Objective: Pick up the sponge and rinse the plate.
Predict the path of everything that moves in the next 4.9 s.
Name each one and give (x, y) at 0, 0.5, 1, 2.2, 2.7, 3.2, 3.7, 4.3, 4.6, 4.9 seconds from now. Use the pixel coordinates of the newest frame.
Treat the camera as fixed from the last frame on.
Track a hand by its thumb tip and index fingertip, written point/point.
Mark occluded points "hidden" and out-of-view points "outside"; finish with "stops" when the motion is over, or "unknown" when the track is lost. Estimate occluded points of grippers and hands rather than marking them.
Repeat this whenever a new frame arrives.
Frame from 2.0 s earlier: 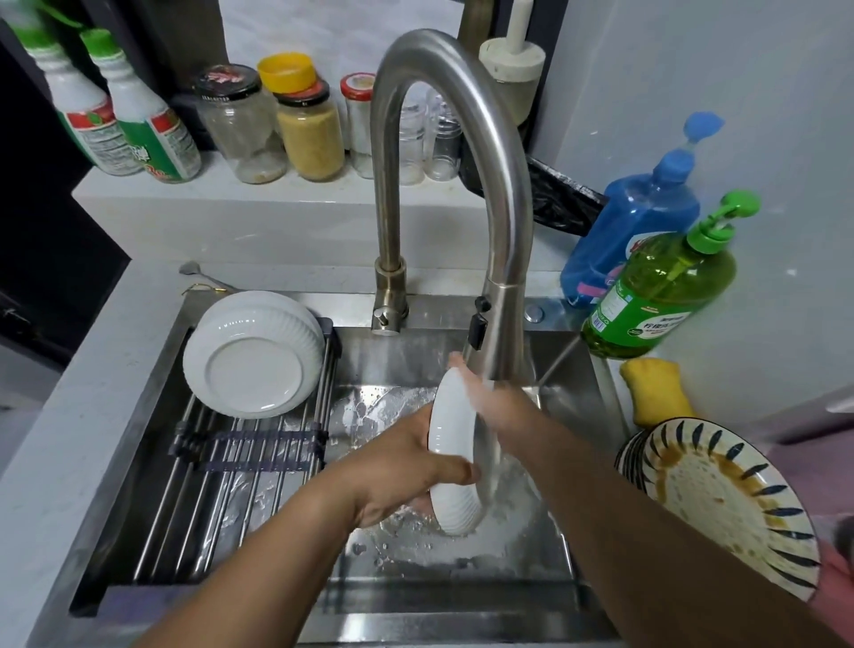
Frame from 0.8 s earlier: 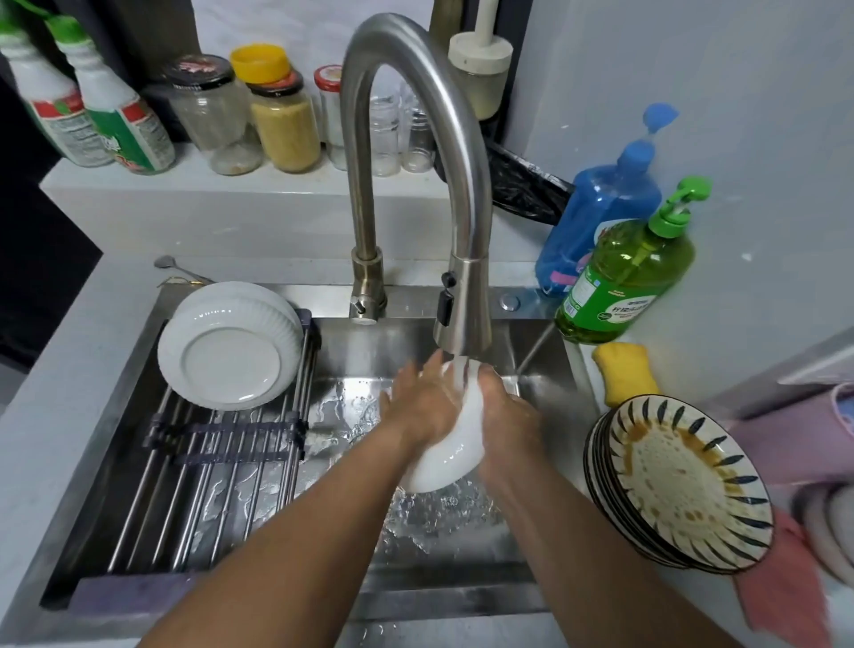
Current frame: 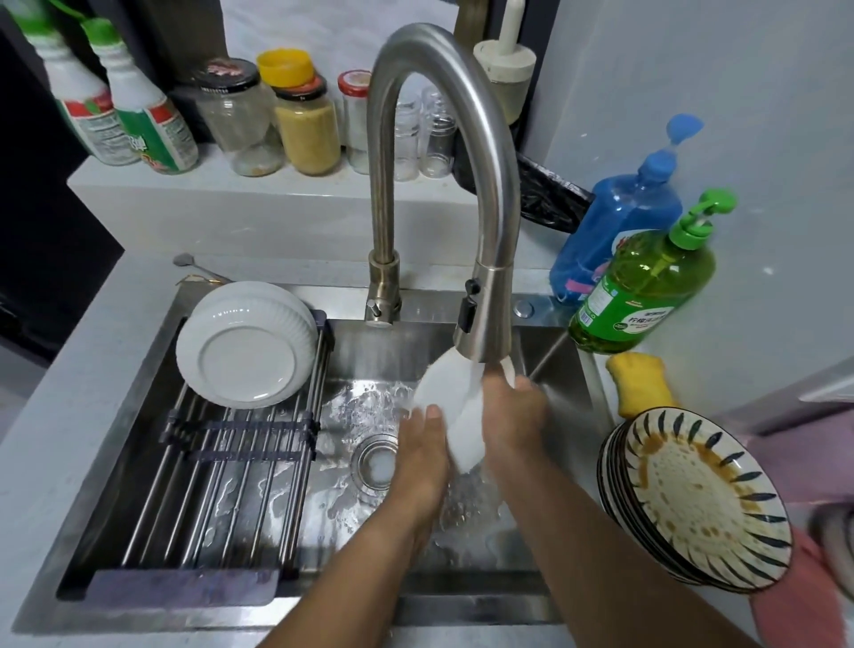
white ribbed plate with dark rim: (460, 405) (431, 397) (474, 411) (426, 418) (390, 422) (243, 380) (250, 372) (238, 370) stops
left hand: (427, 395)/(436, 414) (393, 384)/(422, 402) (392, 389)/(444, 401) (375, 440)/(375, 386) (316, 394)/(347, 420) (148, 360)/(210, 397) (171, 335)/(213, 379) (178, 354)/(213, 393) (293, 371)/(311, 393) (418, 424)/(427, 429)
right hand: (490, 358)/(492, 378) (413, 443)/(394, 439) (419, 414)/(404, 385) (490, 423)/(475, 393) (453, 409)/(437, 407) (263, 352)/(276, 366) (240, 347)/(283, 357) (300, 379)/(339, 364) (397, 409)/(386, 417) (494, 423)/(477, 421)

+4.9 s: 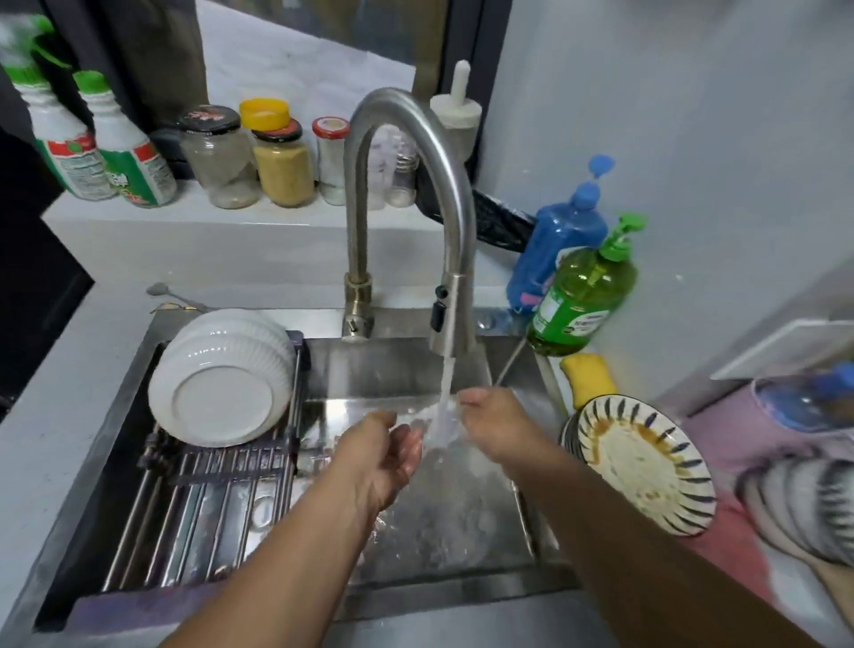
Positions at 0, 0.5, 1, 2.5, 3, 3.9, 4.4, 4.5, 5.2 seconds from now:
blue leaf-patterned plate: (646, 464) (646, 464) (639, 470) (425, 403) (398, 412) (437, 428) (440, 430) (440, 438) (418, 416)
left hand: (398, 423)/(407, 426) (561, 427)/(562, 435) (583, 424)/(566, 418) (402, 454)/(390, 406) (376, 456)/(354, 407) (405, 463)/(420, 445) (449, 449)/(449, 435) (446, 437)/(444, 424) (379, 399)/(392, 398)
right hand: (466, 418)/(451, 418) (572, 387)/(560, 387) (611, 382)/(594, 378) (490, 384)/(484, 351) (452, 445)/(450, 432) (492, 402)/(479, 422) (436, 356)/(441, 366) (415, 345)/(422, 372) (453, 382)/(442, 401)

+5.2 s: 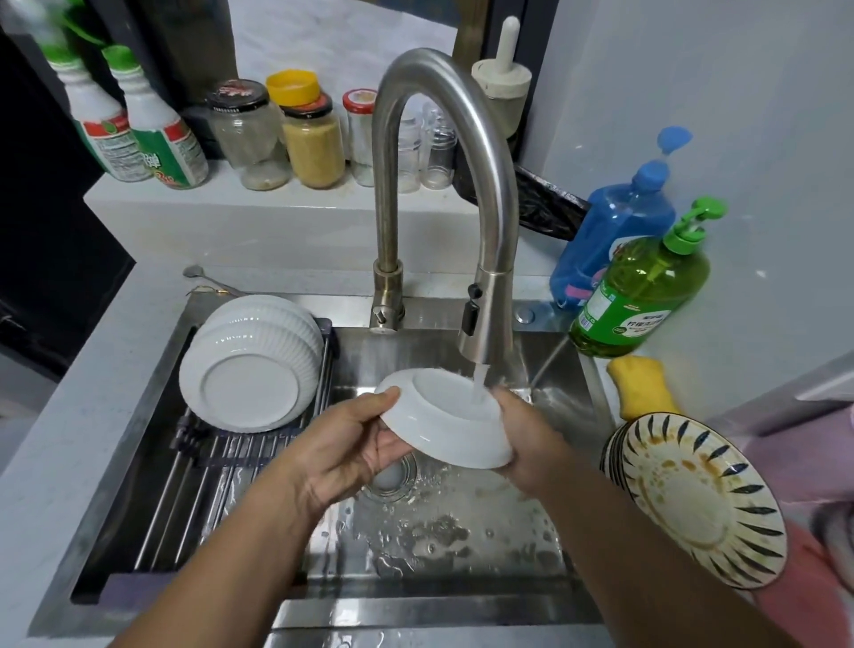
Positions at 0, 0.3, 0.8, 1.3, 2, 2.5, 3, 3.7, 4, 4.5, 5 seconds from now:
blue leaf-patterned plate: (446, 417) (430, 410) (459, 449) (444, 418) (462, 435) (478, 401) (438, 393) (434, 396) (425, 392) (441, 428) (445, 424)
left hand: (403, 402)/(418, 400) (474, 441)/(453, 403) (467, 480)/(475, 433) (435, 439)/(439, 400) (451, 370)/(443, 375) (475, 410)/(459, 387) (416, 381)/(444, 400) (372, 382)/(415, 397) (395, 398)/(408, 402) (406, 448)/(405, 407) (388, 440)/(404, 433)
right hand: (485, 384)/(472, 402) (472, 390)/(448, 405) (428, 356)/(438, 369) (474, 365)/(471, 399) (500, 368)/(499, 404) (518, 356)/(508, 384) (420, 434)/(401, 414) (437, 460)/(413, 434) (486, 412)/(486, 379) (481, 447)/(475, 444) (510, 401)/(480, 427)

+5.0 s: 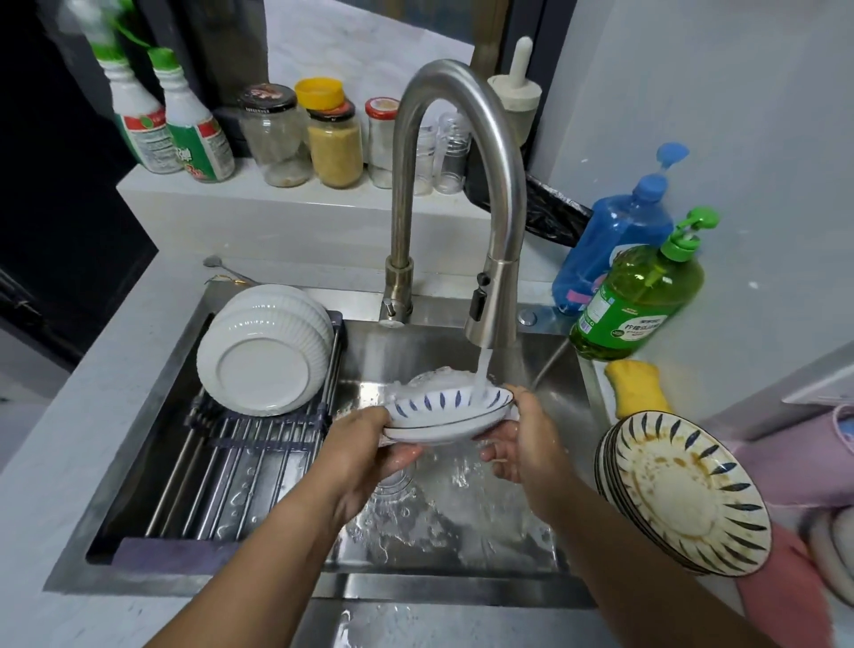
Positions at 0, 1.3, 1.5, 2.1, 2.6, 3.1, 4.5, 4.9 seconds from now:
blue leaf-patterned plate: (447, 413) (265, 377) (267, 377) (255, 376) stops
blue leaf-patterned plate: (691, 492) (691, 492) (691, 492) (691, 492) (691, 492) (675, 495) (457, 401) (453, 404)
left hand: (393, 423)/(409, 417) (207, 334)/(232, 376) (210, 335)/(230, 376) (287, 360)/(303, 392) (466, 427)/(475, 425) (635, 447)/(609, 459) (418, 432)/(419, 393) (427, 445)/(423, 411)
right hand: (511, 391)/(481, 416) (256, 352)/(298, 371) (258, 358)/(306, 370) (390, 383)/(382, 389) (513, 393)/(504, 383) (623, 393)/(611, 382) (528, 388)/(515, 377) (510, 403)/(510, 398)

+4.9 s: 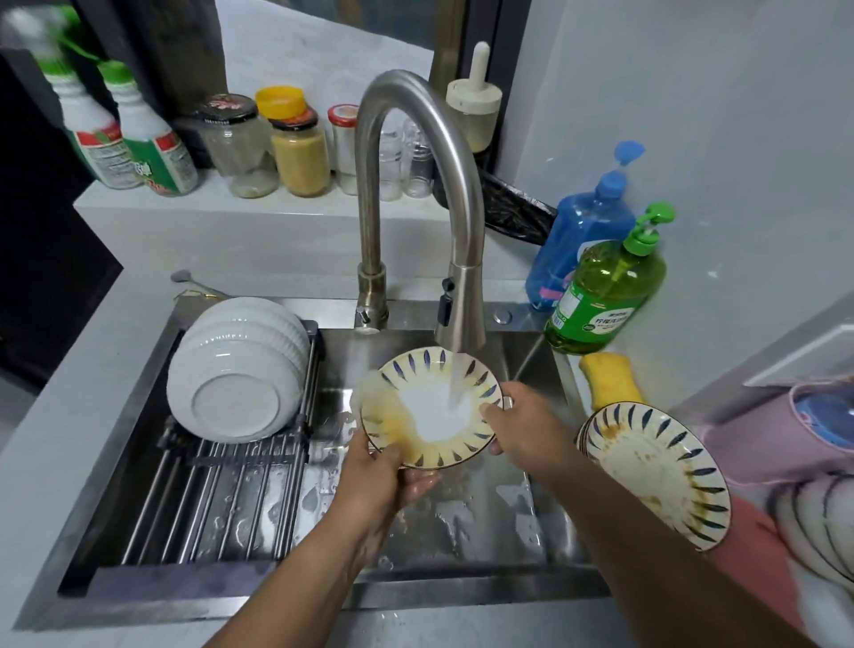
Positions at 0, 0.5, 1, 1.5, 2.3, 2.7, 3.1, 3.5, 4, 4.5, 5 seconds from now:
blue leaf-patterned plate: (431, 408) (426, 408) (446, 429) (444, 433) (423, 409) (415, 401) (443, 436) (438, 428) (433, 417) (448, 425) (444, 402)
left hand: (406, 450)/(401, 417) (390, 443)/(385, 417) (409, 472)/(433, 448) (449, 453)/(451, 440) (394, 407)/(406, 404) (443, 419)/(425, 388) (447, 465)/(449, 411) (430, 454)/(434, 408) (411, 401)/(376, 393) (423, 362)/(425, 383) (422, 389)/(444, 400)
right hand: (486, 403)/(486, 399) (488, 415)/(479, 399) (513, 417)/(500, 431) (421, 360)/(451, 362) (471, 378)/(462, 385) (454, 375)/(434, 393) (442, 359)/(444, 379) (421, 358)/(439, 371) (465, 371)/(458, 386) (475, 368)/(467, 388) (454, 358)/(456, 369)

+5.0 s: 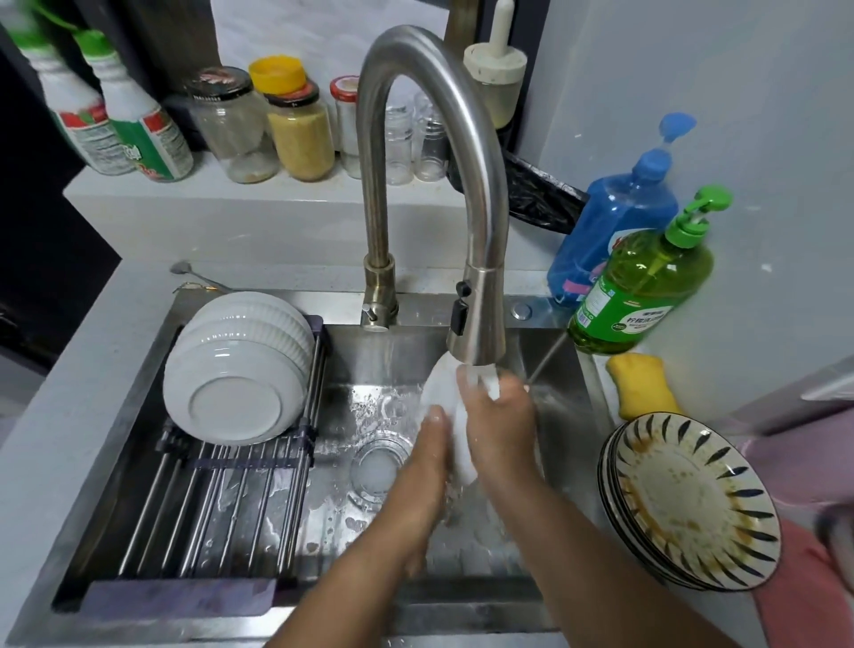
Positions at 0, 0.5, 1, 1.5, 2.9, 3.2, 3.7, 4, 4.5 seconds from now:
blue leaf-patterned plate: (458, 412) (428, 396) (439, 403) (455, 413) (440, 451) (424, 448) (257, 416) (223, 407) (227, 418)
left hand: (432, 401)/(457, 409) (382, 378)/(423, 389) (364, 378)/(423, 396) (381, 388)/(436, 413) (371, 389)/(411, 419) (344, 396)/(388, 424) (139, 403)/(224, 412) (132, 401)/(218, 424) (156, 412)/(233, 436)
right hand: (469, 365)/(470, 377) (428, 437)/(418, 411) (414, 460)/(387, 430) (401, 438)/(379, 406) (483, 447)/(463, 441) (467, 468)/(444, 485) (331, 413)/(304, 442) (258, 416)/(271, 409) (239, 426)/(280, 405)

